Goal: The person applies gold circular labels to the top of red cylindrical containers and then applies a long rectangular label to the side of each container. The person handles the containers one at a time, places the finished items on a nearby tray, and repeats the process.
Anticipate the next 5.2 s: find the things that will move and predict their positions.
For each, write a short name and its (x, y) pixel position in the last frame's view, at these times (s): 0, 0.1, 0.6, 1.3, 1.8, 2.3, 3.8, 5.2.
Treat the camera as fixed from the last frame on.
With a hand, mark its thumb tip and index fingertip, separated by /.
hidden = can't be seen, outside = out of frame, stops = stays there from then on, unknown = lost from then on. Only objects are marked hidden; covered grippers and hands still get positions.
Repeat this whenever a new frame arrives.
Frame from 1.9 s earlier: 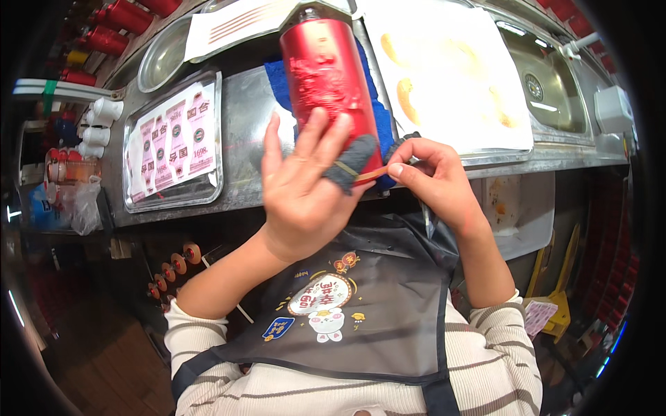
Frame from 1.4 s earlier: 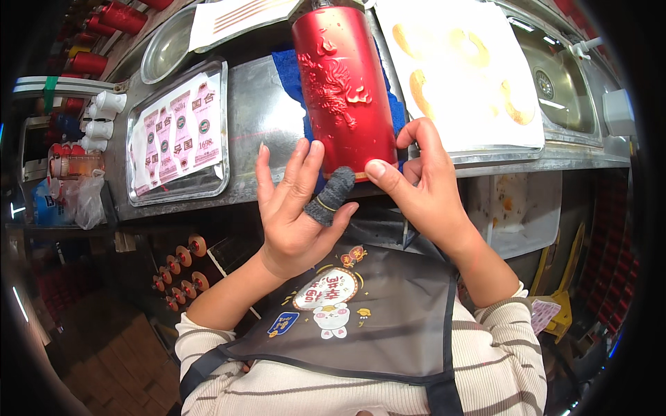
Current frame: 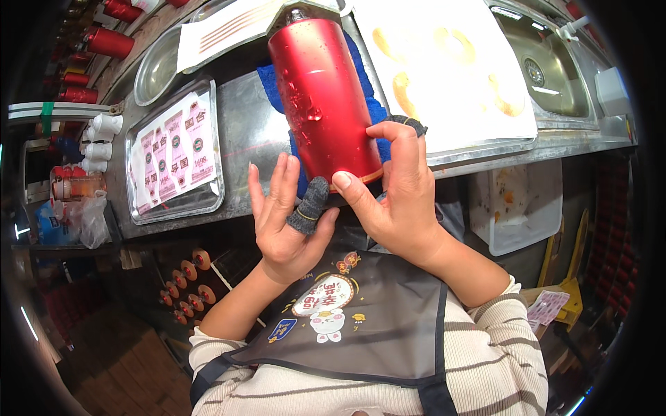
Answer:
red bottle with printed label: (326, 99) (325, 100) (323, 100) (322, 101) (322, 102) (323, 99) (323, 97) (320, 85)
thin gold strip label: (361, 179) (362, 179) (349, 182) (350, 182) (352, 181) (337, 182) (352, 174) hidden
dark plastic scraper: (390, 242) (389, 242) (382, 238) (385, 238) (387, 240) (393, 226) hidden (397, 260)
left hand: (328, 209)/(320, 184) (328, 209)/(322, 183) (330, 208)/(330, 184) (327, 207)/(326, 187) (331, 206)/(325, 195) (331, 201)/(348, 178) (331, 191)/(275, 124) (369, 163)/(374, 122)
right hand: (337, 178)/(372, 129) (338, 178)/(371, 127) (364, 169)/(371, 131) (361, 174)/(371, 129) (359, 172)/(371, 128) (381, 165)/(372, 128) (364, 216)/(347, 204) (391, 201)/(390, 193)

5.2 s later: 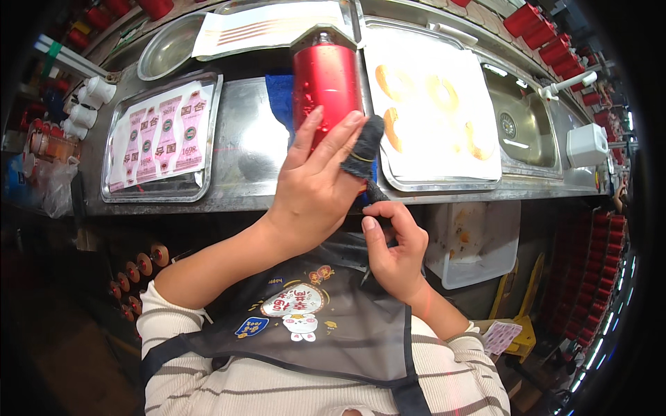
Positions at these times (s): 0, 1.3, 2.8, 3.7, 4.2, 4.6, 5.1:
red bottle with printed label: (329, 106) (333, 112) (314, 137) (202, 337) (198, 330) (179, 361) (179, 361)
thin gold strip label: hidden (344, 188) (377, 196) hidden hidden hidden hidden
dark plastic scraper: (368, 272) hidden hidden hidden hidden (336, 159) (415, 118)
left hand: (356, 182)/(368, 147) (293, 191)/(313, 153) (300, 29)/(288, 33) (196, 340)/(197, 349) (196, 336)/(193, 341) (110, 217)/(105, 208) outside
right hand: (369, 219)/(368, 213) (329, 227)/(325, 216) (350, 214)/(368, 120) (260, 191)/(231, 153) (286, 193)/(257, 163) (329, 104)/(297, 135) (429, 102)/(408, 100)

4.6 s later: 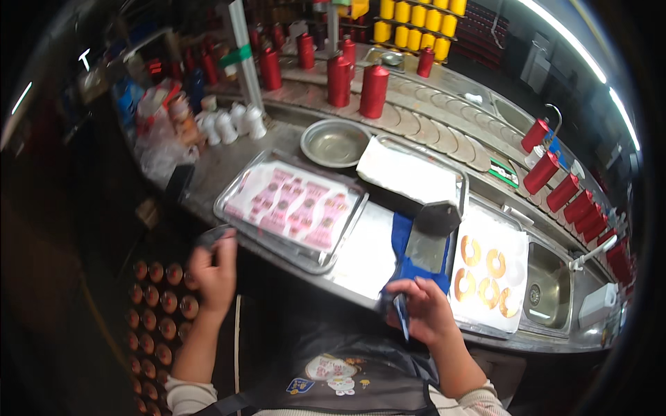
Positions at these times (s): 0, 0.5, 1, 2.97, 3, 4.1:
red bottle: (374, 92) (402, 101) (397, 111) (357, 215) (359, 215) (339, 174)
gold ring label: (495, 262) (495, 262) (495, 262) (503, 224) (504, 223) (357, 195)
dark plastic scraper: (402, 315) (467, 307) (448, 304) (525, 239) (524, 239) (374, 243)
left hand: (226, 242)/(227, 233) (416, 92)/(392, 73) (395, 124)/(378, 90) (357, 261)/(352, 208) (358, 261)/(352, 208) (320, 206)/(332, 202)
right hand: (418, 279)/(387, 287) (483, 298)/(470, 291) (434, 275)/(430, 266) (508, 226)/(513, 224) (510, 225)/(513, 225) (372, 201)/(380, 192)

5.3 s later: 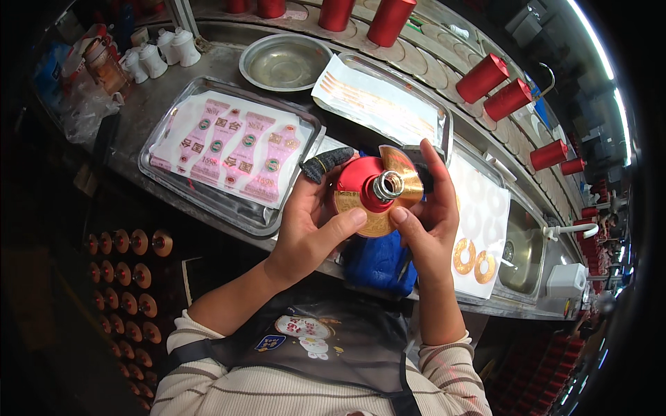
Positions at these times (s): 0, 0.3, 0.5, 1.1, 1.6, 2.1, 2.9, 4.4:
left hand: (361, 216)/(349, 154) (356, 211)/(347, 153) (358, 210)/(350, 154) (355, 210)/(350, 159) (356, 213)/(349, 160) (358, 214)/(349, 160) (359, 222)/(349, 162) (373, 237)/(340, 178)

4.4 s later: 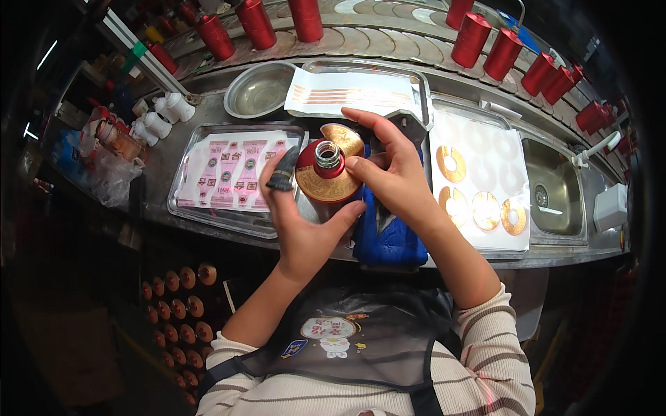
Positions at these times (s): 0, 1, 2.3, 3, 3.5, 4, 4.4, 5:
red bottle: (328, 177) (327, 189) (326, 188) (330, 192) stops
gold ring label: (330, 175) (327, 192) stops
dark plastic scraper: (379, 216) (382, 228) (372, 237) (383, 236) (379, 239) (377, 250) stops
left hand: (354, 204)/(298, 158) (321, 223)/(316, 150) (339, 225)/(295, 174) (331, 235)/(323, 157) (324, 206)/(320, 163) stops
right hand: (352, 163)/(347, 113) (356, 177)/(357, 124) (343, 191)/(352, 134) (360, 183)/(362, 140) (351, 189)/(350, 157) (350, 203)/(348, 164) (352, 191)/(347, 166) (332, 216)/(345, 160)

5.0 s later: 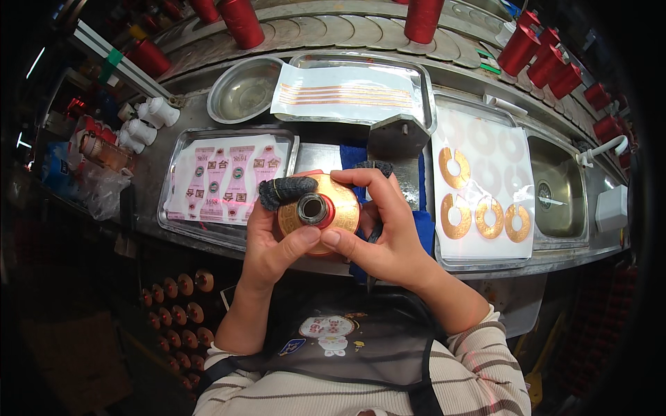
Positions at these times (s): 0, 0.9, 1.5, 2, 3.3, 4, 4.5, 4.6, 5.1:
red bottle: (317, 215) (316, 216) (322, 215) (322, 215) (332, 220) (341, 193) (346, 182) (348, 184) (340, 188)
gold ring label: (319, 216) (318, 217) (323, 217) (323, 218) (335, 221) (343, 189) (350, 178) stops
dark plastic scraper: (371, 272) (374, 266) (383, 266) (376, 257) (367, 238) (370, 214) (373, 201) (364, 207) (365, 209)
left hand: (313, 232)/(306, 180) (315, 232)/(308, 178) (339, 245)/(316, 180) (326, 235)/(313, 179) (348, 262)/(326, 181) (377, 220)/(314, 165) (368, 229)/(315, 142) (383, 221)/(301, 155) (371, 234)/(305, 149)
right hand: (322, 240)/(336, 175) (336, 210)/(338, 181) (346, 211)/(341, 176) (365, 258)/(379, 220) (382, 262)/(353, 258) (375, 228)/(356, 207) (373, 214)/(365, 197) (364, 218)/(352, 205) (361, 218)/(354, 201)

